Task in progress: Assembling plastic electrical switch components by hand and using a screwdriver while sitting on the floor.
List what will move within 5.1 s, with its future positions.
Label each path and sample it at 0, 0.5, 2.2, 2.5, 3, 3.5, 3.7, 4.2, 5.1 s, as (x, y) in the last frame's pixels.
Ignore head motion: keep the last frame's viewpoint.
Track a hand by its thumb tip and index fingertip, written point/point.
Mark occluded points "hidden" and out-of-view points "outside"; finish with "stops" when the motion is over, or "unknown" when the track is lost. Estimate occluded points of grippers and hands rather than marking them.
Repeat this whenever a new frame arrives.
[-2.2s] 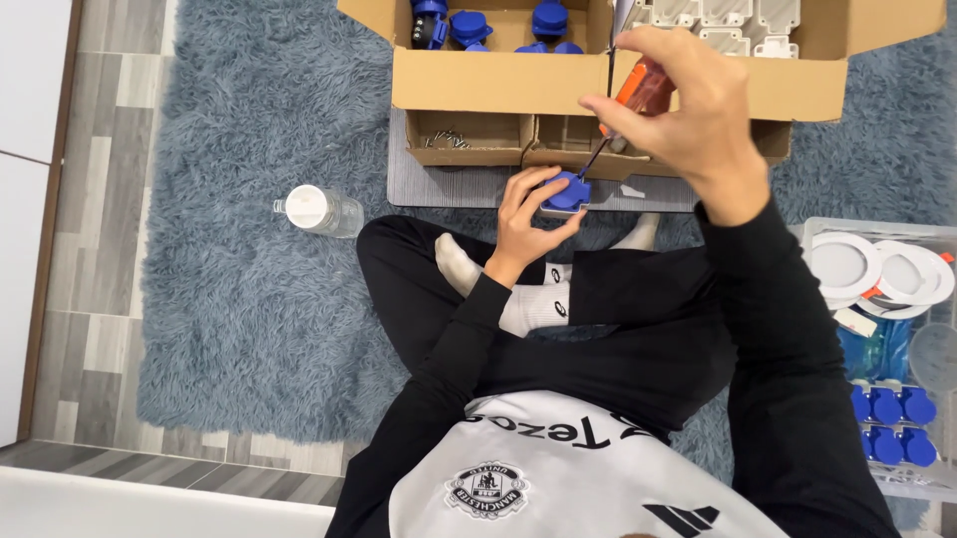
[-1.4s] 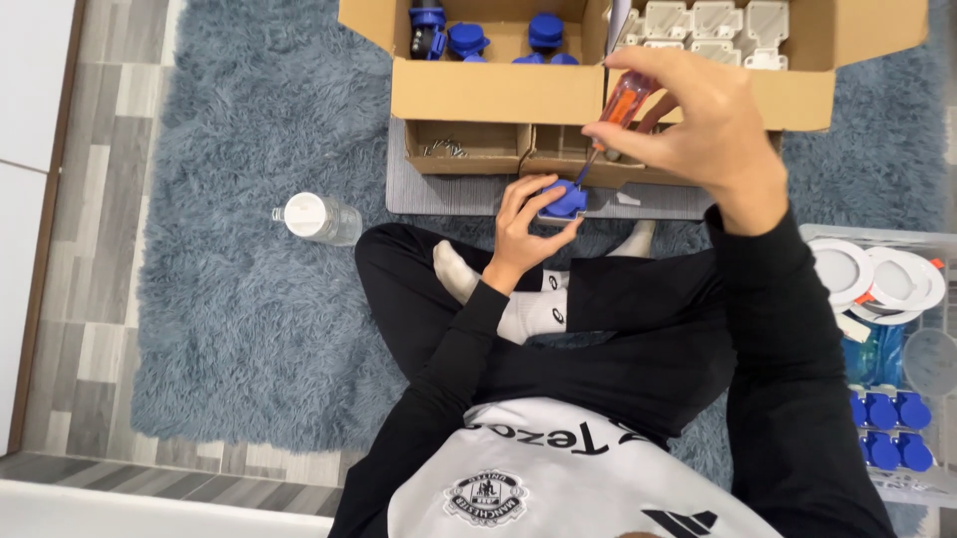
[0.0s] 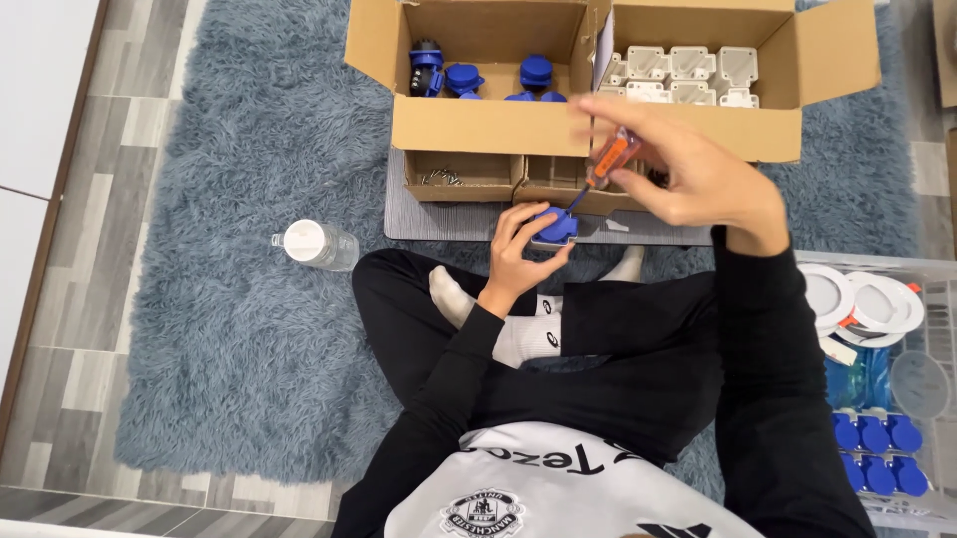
orange-handled screwdriver: (606, 164) (602, 158) (600, 176) (662, 165) (515, 173) (542, 168) (566, 186) (620, 264) (619, 283)
small metal screw: hidden hidden hidden hidden hidden hidden (456, 155) (493, 238) (498, 267)
left hand: (566, 243)/(555, 216) (566, 243)/(555, 215) (563, 252)/(552, 225) (566, 251)/(554, 225) (563, 253)/(553, 227) (557, 255)/(538, 216) (514, 244)/(495, 217) (490, 251)/(489, 230) (488, 268)/(489, 259)
right hand: (615, 179)/(582, 105) (575, 148)/(590, 104) (582, 178)/(609, 158) (663, 165)/(692, 124) (524, 188)/(544, 169) (549, 180)/(583, 168) (584, 196)/(622, 190) (656, 269)/(683, 264) (658, 286)/(680, 279)

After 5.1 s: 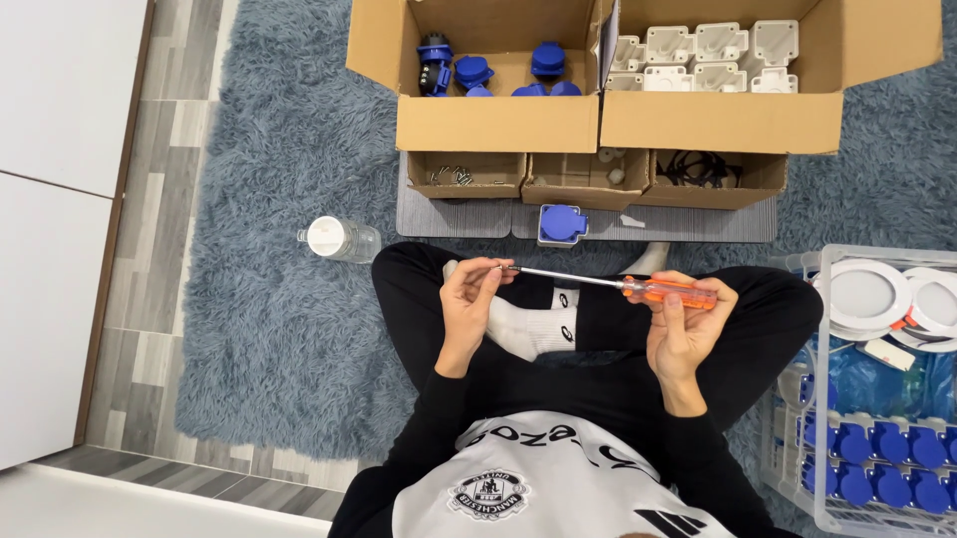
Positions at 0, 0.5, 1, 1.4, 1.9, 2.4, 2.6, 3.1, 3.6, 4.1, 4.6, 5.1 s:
orange-handled screwdriver: (634, 287) (631, 283) (691, 233) (658, 206) (613, 217) (614, 217) (600, 219) (595, 215) (595, 216) (596, 207) (593, 213) (594, 205)
small metal screw: (508, 269) (505, 274) (535, 259) (571, 238) (567, 245) hidden hidden hidden hidden hidden hidden hidden
left hand: (499, 270)/(500, 261) (500, 276)/(505, 268) (534, 271)/(526, 246) (572, 254)/(561, 218) (574, 247)/(561, 223) stops
right hand: (676, 292)/(701, 285) (667, 286)/(701, 272) (712, 225)/(810, 195) (663, 199)/(724, 175) (618, 224)/(637, 185) (578, 204)/(619, 168) (578, 222)/(592, 175) (573, 221)/(588, 174) (603, 232)/(574, 174) (570, 213)/(587, 163) (602, 230)/(566, 168) (565, 205)/(585, 168)

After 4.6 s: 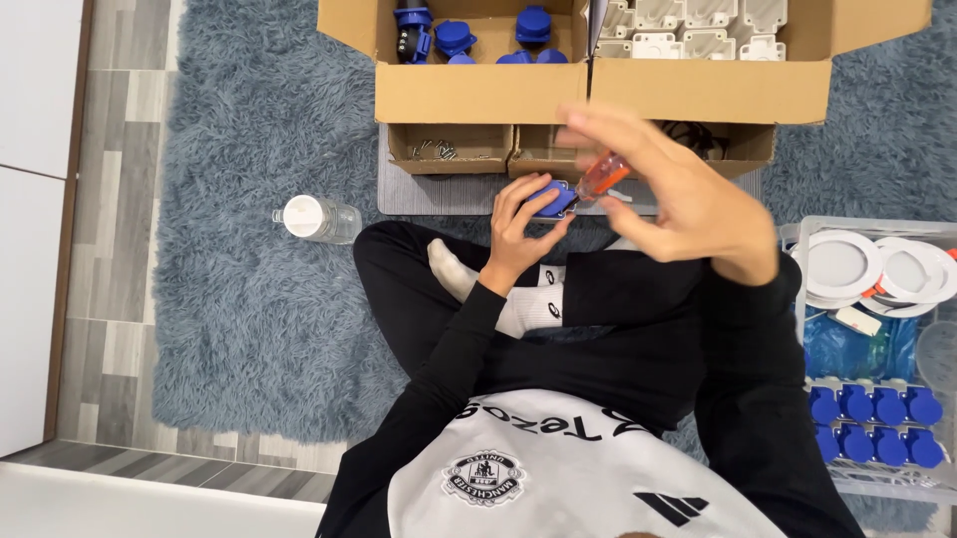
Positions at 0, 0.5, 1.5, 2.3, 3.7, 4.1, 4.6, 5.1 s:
orange-handled screwdriver: (600, 178) (599, 170) (603, 176) (601, 178) (635, 164) (538, 154) (511, 143) (629, 191)
left hand: (569, 214)/(557, 190) (568, 213)/(557, 189) (570, 215)/(557, 190) (571, 215)/(558, 190) (575, 219)/(563, 193) (562, 227)/(551, 200) (514, 251)/(512, 238) (497, 242)/(495, 226)
right hand: (608, 197)/(573, 128) (567, 171)/(591, 128) (563, 174)/(595, 138) (577, 192)/(592, 135) (655, 172)/(717, 138) (549, 169)/(580, 152) (525, 153)/(550, 137) (662, 205)/(706, 195)

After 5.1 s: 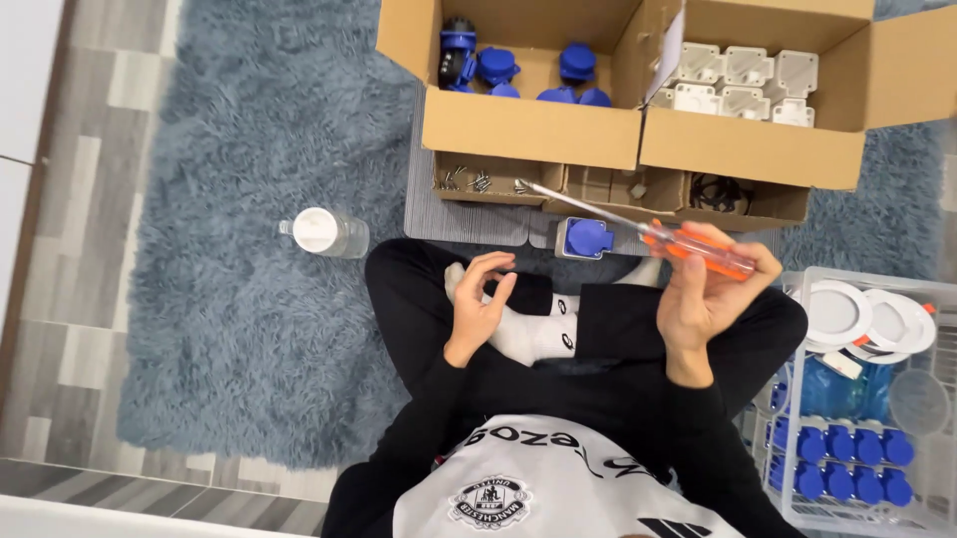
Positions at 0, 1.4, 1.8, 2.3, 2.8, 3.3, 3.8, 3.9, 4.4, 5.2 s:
orange-handled screwdriver: (662, 239) (654, 313) (662, 318) (600, 314) (542, 301) (515, 241) (562, 242) (576, 245) (606, 240) (612, 243)
small metal screw: (519, 185) (529, 300) (543, 322) (556, 328) (573, 335) (586, 308) (602, 275) (610, 281) (616, 287) hidden
left hand: (513, 274)/(512, 258) (527, 301)/(529, 295) (539, 324)/(543, 324) (590, 337)/(600, 302) (549, 312)/(547, 266) (522, 247)/(484, 210) (576, 256)/(563, 203) (589, 263)/(583, 210) (597, 238)/(625, 192) (597, 233)/(635, 200)
right hand: (696, 257)/(738, 251) (688, 317)/(720, 308) (689, 323)/(726, 305) (586, 320)/(610, 277) (576, 278)/(613, 237) (557, 252)/(588, 221) stops

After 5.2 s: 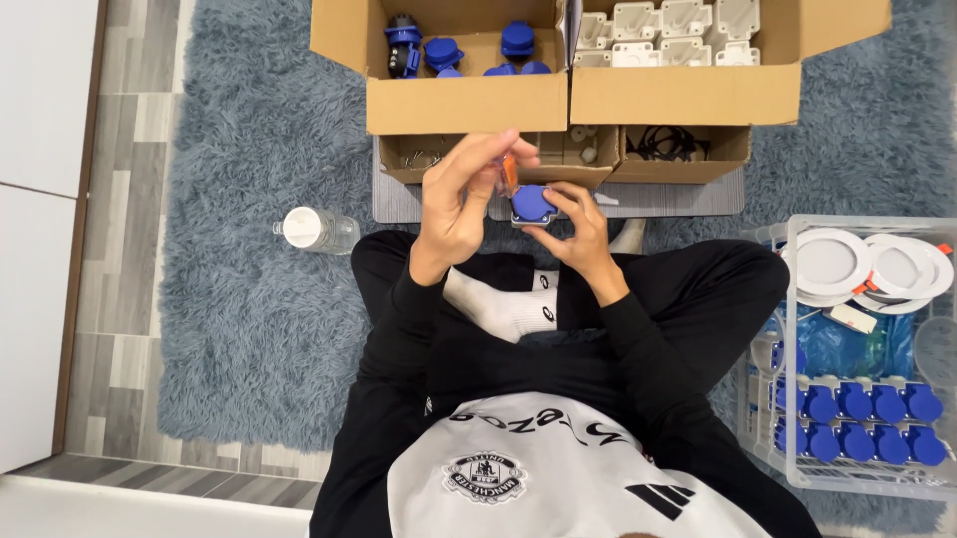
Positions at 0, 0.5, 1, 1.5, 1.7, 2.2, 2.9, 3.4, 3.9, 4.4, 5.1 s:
left hand: (494, 170)/(519, 132) (519, 178)/(528, 139) (533, 188)/(536, 144) (530, 184)/(526, 130) (509, 179)/(524, 129) (511, 181)/(526, 136) (524, 190)/(516, 139) (524, 189)/(518, 138) (523, 191)/(517, 141) stops

